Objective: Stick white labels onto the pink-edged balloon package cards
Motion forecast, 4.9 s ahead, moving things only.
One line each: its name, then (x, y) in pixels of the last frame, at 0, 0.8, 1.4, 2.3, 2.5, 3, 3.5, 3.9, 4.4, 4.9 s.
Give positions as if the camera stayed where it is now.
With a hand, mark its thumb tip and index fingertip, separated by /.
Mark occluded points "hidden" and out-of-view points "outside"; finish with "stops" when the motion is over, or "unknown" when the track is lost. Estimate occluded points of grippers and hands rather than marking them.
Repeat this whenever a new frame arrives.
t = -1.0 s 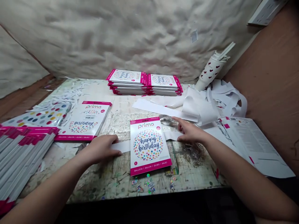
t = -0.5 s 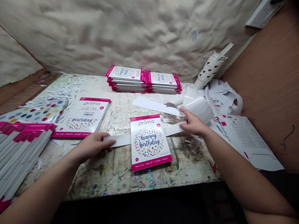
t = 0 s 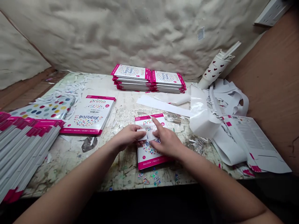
bundle of pink-edged balloon cards: (152, 141) (152, 141) (152, 138) (154, 138) (152, 137) (153, 136) (97, 107) (89, 114) (87, 113) (87, 114)
small barcode label: (149, 123) (152, 128) (152, 130) (153, 133) (151, 133) (155, 130) hidden hidden hidden (91, 108)
left hand: (150, 133)/(146, 135) (154, 132)/(152, 136) (157, 152)/(153, 138) (161, 156)/(157, 140) (161, 157)/(158, 143) (140, 141)/(137, 129) (112, 129)/(110, 104) (106, 120)/(107, 109) (109, 111)/(103, 104) (133, 128)/(134, 120)
right hand: (154, 141)/(153, 117) (165, 148)/(155, 126) (165, 147)/(156, 127) (160, 128)/(164, 127) (154, 140)/(154, 129) (165, 137)/(165, 128) (135, 116)/(131, 115) (166, 110)/(164, 109) (168, 111)/(165, 107) (167, 110)/(167, 110)

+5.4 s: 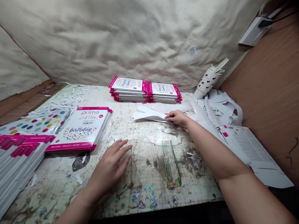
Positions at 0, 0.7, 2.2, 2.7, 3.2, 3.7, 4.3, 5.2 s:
bundle of pink-edged balloon cards: hidden hidden (122, 166) (165, 170) (164, 185) (175, 158) (153, 157) (153, 157)
white paper strip: (164, 116) (150, 155) (149, 150) stops
long glossy label backing ribbon: (208, 121) (208, 121) (208, 121) (208, 121) (208, 121) (208, 121) (208, 121) (221, 108)
left hand: (129, 157)/(132, 148) (137, 178)/(141, 158) (112, 154)/(125, 155) (151, 200)/(135, 162) (156, 192)/(153, 189) (132, 175)/(129, 156) (122, 170)/(123, 153) (203, 125)/(198, 124)
right hand: (166, 121)/(165, 120) (140, 129)/(137, 123) (138, 144)/(125, 146) (183, 191)/(186, 159) (170, 199)/(167, 185) (181, 152)/(178, 141) (199, 143)/(199, 132) (226, 111)/(229, 113)

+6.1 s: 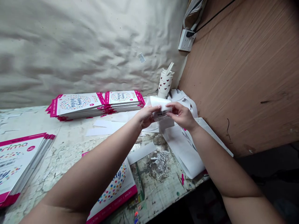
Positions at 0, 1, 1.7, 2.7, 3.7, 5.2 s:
bundle of pink-edged balloon cards: (112, 184) (112, 184) (112, 184) (102, 187) (102, 185) (98, 183)
white paper strip: (133, 157) (133, 157) (106, 175) (99, 178) hidden hidden
long glossy label backing ribbon: (163, 112) (159, 112) (150, 125) stops
small barcode label: (160, 114) (165, 130) (131, 139) (104, 167) (107, 171) (110, 168)
left hand: (163, 106)/(163, 107) (154, 99)/(154, 104) (62, 205)/(51, 210) (105, 179)/(99, 185) (100, 199)/(105, 182) (74, 203)/(79, 179)
right hand: (167, 114)/(167, 106) (165, 152)/(157, 144) (147, 155)/(136, 134) (116, 192)/(100, 164) (123, 192)/(104, 169) (117, 178)/(122, 161)

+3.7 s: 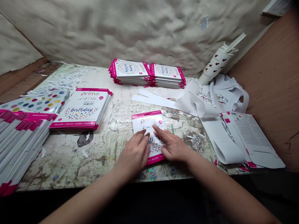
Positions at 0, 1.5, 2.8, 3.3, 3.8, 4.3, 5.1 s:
bundle of pink-edged balloon cards: (150, 137) (152, 133) (82, 108) stops
white paper strip: hidden hidden (161, 102) (163, 99) (144, 131) (141, 134) (149, 133)
white paper strip: hidden hidden hidden hidden (147, 133) (144, 136) (148, 123)
small barcode label: (151, 129) (154, 128) hidden (89, 103) stops
left hand: (150, 145)/(150, 136) (136, 140)/(136, 127) (107, 120)/(106, 106) (126, 133)/(132, 124) (131, 142)/(140, 132) (130, 140)/(133, 140) (142, 149)/(144, 136)
right hand: (165, 148)/(154, 126) (164, 136)/(165, 126) (164, 106)/(163, 106) (165, 104)/(163, 104) (148, 135)/(142, 133) (154, 136)/(152, 135) (159, 119)/(156, 117)

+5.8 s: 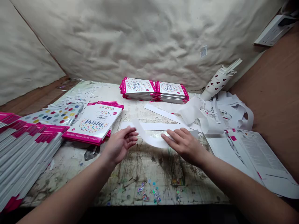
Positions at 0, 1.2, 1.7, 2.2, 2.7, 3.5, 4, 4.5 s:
bundle of pink-edged balloon cards: hidden (133, 83) (133, 84) (132, 79) (133, 79) (133, 79) (96, 164) (175, 166)
white paper strip: (159, 142) (147, 152) stops
left hand: (131, 128)/(134, 131) (143, 167)/(152, 156) (143, 164)/(149, 157) (143, 165)/(149, 158) (143, 165)/(149, 157) (141, 163)/(148, 155) unknown
right hand: (174, 141)/(164, 137) (131, 91)/(135, 84) (139, 92)/(134, 83) (138, 83)/(136, 78) (138, 91)/(132, 85) (137, 84)/(134, 84) (140, 158)/(104, 149) (191, 174)/(192, 156)

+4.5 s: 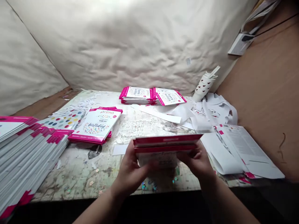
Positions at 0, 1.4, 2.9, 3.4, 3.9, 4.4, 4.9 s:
bundle of pink-edged balloon cards: (166, 149) (157, 151) (152, 150) stops
white paper strip: (121, 150) (121, 150) (121, 150) (121, 150) (121, 150) (152, 139) (150, 135)
long glossy label backing ribbon: (199, 118) (199, 118) (195, 115) (197, 117) (193, 110) (192, 112) (192, 112)
small barcode label: hidden hidden (204, 114) (203, 115) (204, 117) (167, 125) (160, 111)
left hand: (153, 161)/(147, 141) (132, 165)/(131, 151) (206, 107)/(205, 108) (201, 109)/(203, 110) (179, 106)/(175, 110) (127, 152)/(122, 152) (142, 142)/(138, 145)
right hand: (178, 155)/(179, 142) (162, 146)/(163, 137) (210, 115)/(210, 109) (213, 117)/(210, 113) (199, 137)/(206, 115) (179, 143)/(172, 124) (162, 135)/(167, 117)

